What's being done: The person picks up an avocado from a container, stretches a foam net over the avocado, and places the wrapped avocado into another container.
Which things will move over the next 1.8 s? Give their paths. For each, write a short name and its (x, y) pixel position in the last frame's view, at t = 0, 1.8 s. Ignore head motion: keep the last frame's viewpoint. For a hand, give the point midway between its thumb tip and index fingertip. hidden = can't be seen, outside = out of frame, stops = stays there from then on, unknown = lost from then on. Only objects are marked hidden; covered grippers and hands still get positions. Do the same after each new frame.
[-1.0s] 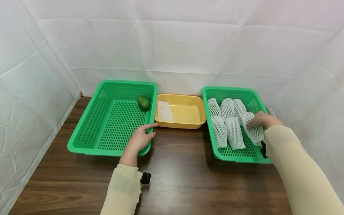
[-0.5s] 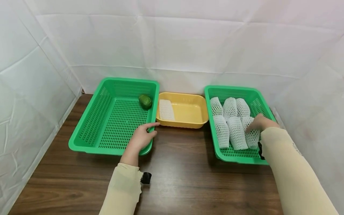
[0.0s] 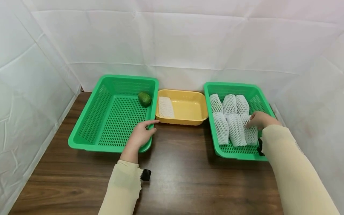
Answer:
right hand: (246, 122) (210, 118)

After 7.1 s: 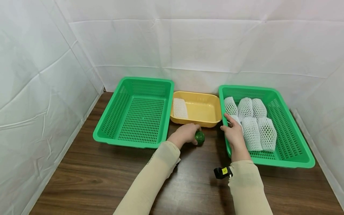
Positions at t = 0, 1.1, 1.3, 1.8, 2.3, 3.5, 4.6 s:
green avocado: (199, 138) (192, 138) stops
white foam net sleeve: (180, 109) (180, 109) (180, 109) (176, 108) (179, 106) (187, 106) (176, 108)
left hand: (199, 137) (175, 114) (173, 117) (172, 117) (172, 116) (177, 108) (184, 111)
right hand: (223, 119) (214, 110) (194, 105) (186, 111) (187, 109) (206, 105) (195, 134)

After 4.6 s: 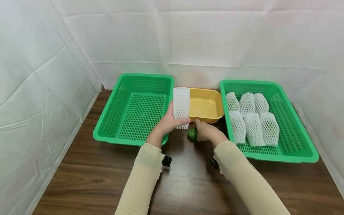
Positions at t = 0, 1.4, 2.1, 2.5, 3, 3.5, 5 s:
green avocado: (193, 134) (196, 93) (189, 98) (186, 103) (183, 108) (181, 110) (182, 112)
white foam net sleeve: (182, 107) (188, 110) (186, 111) (184, 114) (181, 115) (180, 116) (183, 112)
left hand: (185, 108) (189, 111) (187, 108) (186, 108) (186, 108) (185, 107) (179, 100)
right hand: (197, 131) (201, 89) (196, 93) (193, 95) (190, 99) (187, 102) (182, 112)

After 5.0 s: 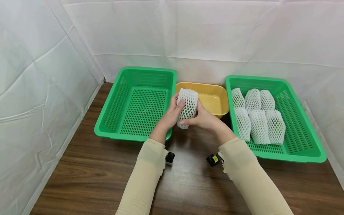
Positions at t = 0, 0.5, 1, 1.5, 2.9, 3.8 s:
green avocado: (187, 108) (187, 106) (187, 104) (198, 102) (260, 133) (255, 142)
white foam net sleeve: (187, 108) (187, 107) (187, 105) (198, 102) (260, 133) (255, 142)
left hand: (184, 96) (188, 100) (187, 98) (185, 95) (189, 99) (190, 100)
right hand: (187, 108) (190, 106) (187, 106) (198, 99) (262, 128) (257, 139)

